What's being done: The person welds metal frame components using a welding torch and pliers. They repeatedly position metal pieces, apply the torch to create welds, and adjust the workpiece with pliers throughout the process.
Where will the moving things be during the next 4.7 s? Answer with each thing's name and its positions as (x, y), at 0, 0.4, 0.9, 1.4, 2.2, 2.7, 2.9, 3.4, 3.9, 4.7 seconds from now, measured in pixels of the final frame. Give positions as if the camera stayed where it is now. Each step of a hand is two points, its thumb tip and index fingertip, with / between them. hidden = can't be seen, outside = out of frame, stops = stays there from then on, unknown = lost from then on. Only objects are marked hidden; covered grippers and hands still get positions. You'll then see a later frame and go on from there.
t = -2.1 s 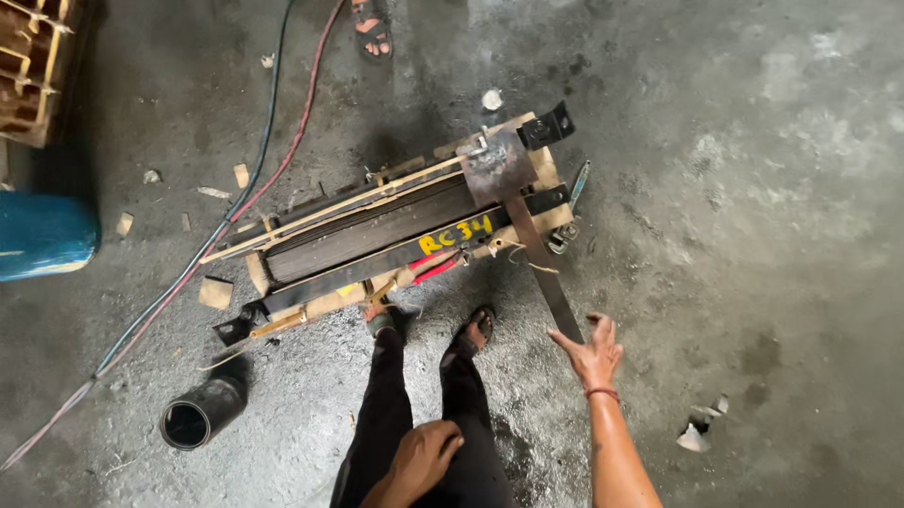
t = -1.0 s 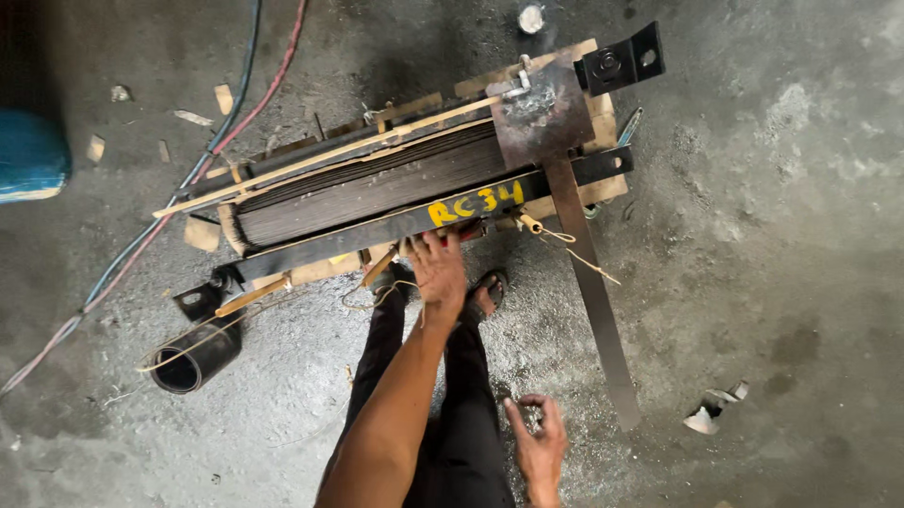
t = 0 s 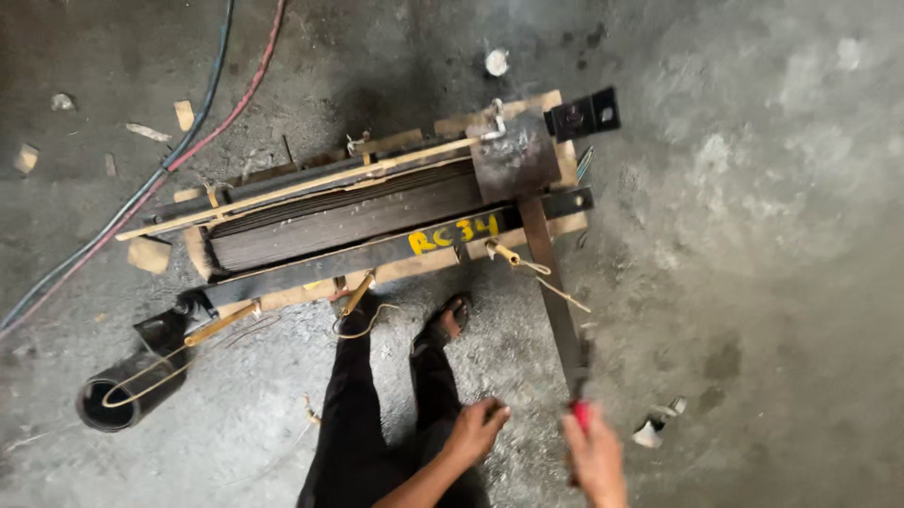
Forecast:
red-handled pliers: (581, 402) (602, 198) (555, 160) (607, 318) (735, 403) (553, 420) (498, 389) (490, 385) (486, 381) (478, 366)
metal plate with long flat handle: (541, 251) (538, 249) (547, 243) (545, 247) (650, 284) (393, 312) (345, 299) (366, 275) (379, 267) (390, 252)
long paper-wrapped metal strip: (304, 186) (304, 186) (304, 186) (304, 186) (304, 186) (284, 187) (320, 169) (336, 163) (332, 162) (329, 158)
left hand: (510, 408)/(506, 406) (594, 380)/(578, 364) (588, 370)/(582, 362) (580, 378)/(578, 367) (406, 453)/(406, 440) (234, 233)/(237, 222) (238, 216)/(237, 195) (227, 212)/(228, 194) stops
right hand: (565, 408)/(573, 402) (620, 203)/(594, 243) (560, 160)/(581, 193) (567, 337)/(597, 342) (670, 399)/(709, 404) (498, 441)/(544, 433) (447, 421)/(488, 415) (447, 405)/(477, 407) (439, 398)/(467, 400) (428, 383)/(459, 385)

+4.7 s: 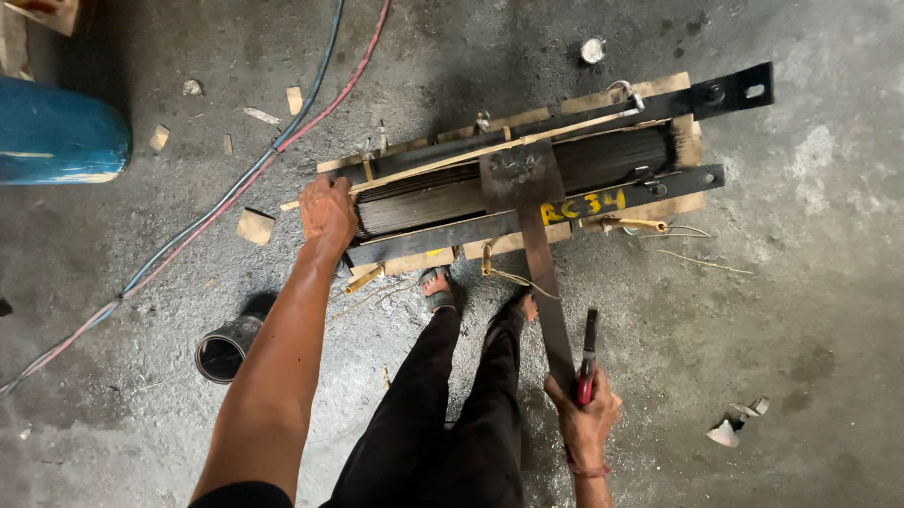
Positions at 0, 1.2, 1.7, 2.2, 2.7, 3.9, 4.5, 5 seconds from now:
red-handled pliers: (588, 364) (556, 331) (555, 321) (601, 297) (627, 135) (545, 183) (574, 205) (599, 268)
metal plate with long flat handle: (538, 254) (522, 252) (519, 249) (526, 252) stops
long paper-wrapped metal strip: (460, 158) (463, 163) (455, 164) (446, 165) (448, 166) (448, 167) (446, 170) (455, 171)
left hand: (348, 199)/(346, 189) (345, 204)/(356, 193) (346, 207)/(356, 196) (349, 207)/(358, 196) (356, 209)/(365, 195) (356, 203)/(367, 190) (370, 200)/(371, 184) (386, 194)/(381, 180)
right hand: (546, 379)/(575, 382) (523, 349)/(547, 357) (529, 347)/(541, 356) (584, 318)/(583, 319) (622, 155)/(622, 170) (544, 205)/(555, 229) (572, 231)/(576, 248) (602, 304)/(601, 319)

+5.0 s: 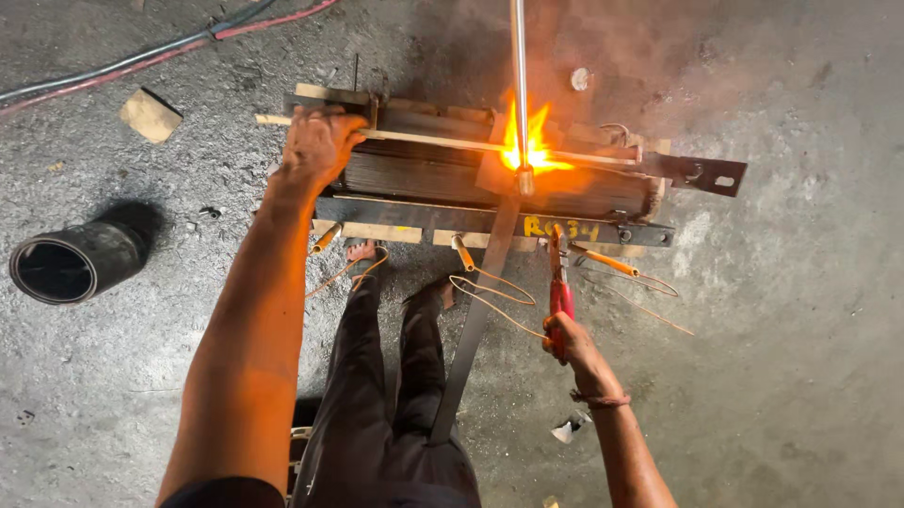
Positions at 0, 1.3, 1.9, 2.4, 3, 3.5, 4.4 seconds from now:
red-handled pliers: (559, 286) (551, 295) (560, 264) (563, 260) (561, 248) (552, 239) (553, 227)
right hand: (554, 319)/(546, 331) (548, 324)/(541, 340) (556, 305)/(549, 315) (555, 299)/(551, 314) (555, 288)/(548, 299) (550, 277)/(544, 287) (550, 267)/(546, 277)

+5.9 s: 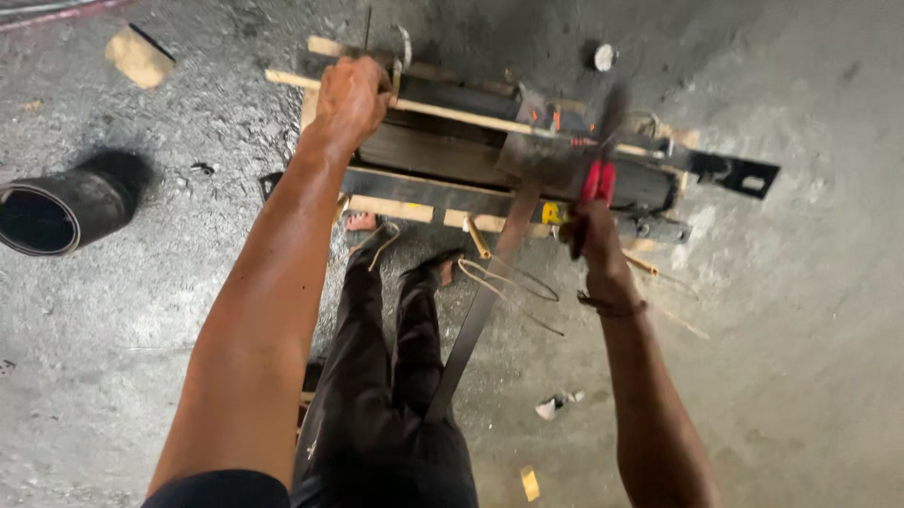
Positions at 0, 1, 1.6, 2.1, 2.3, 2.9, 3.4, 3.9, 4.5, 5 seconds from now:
red-handled pliers: (602, 167) (550, 187) (555, 191) (579, 211) (598, 218) (609, 208) stops
right hand: (572, 199)/(568, 219) (560, 209)/(550, 233) (556, 214)/(556, 207) (575, 237)/(566, 253) (584, 242)/(577, 255) (605, 238)/(590, 229) (604, 233)/(592, 244) (639, 209)/(611, 205) (640, 205)/(604, 210) (639, 205)/(603, 213)

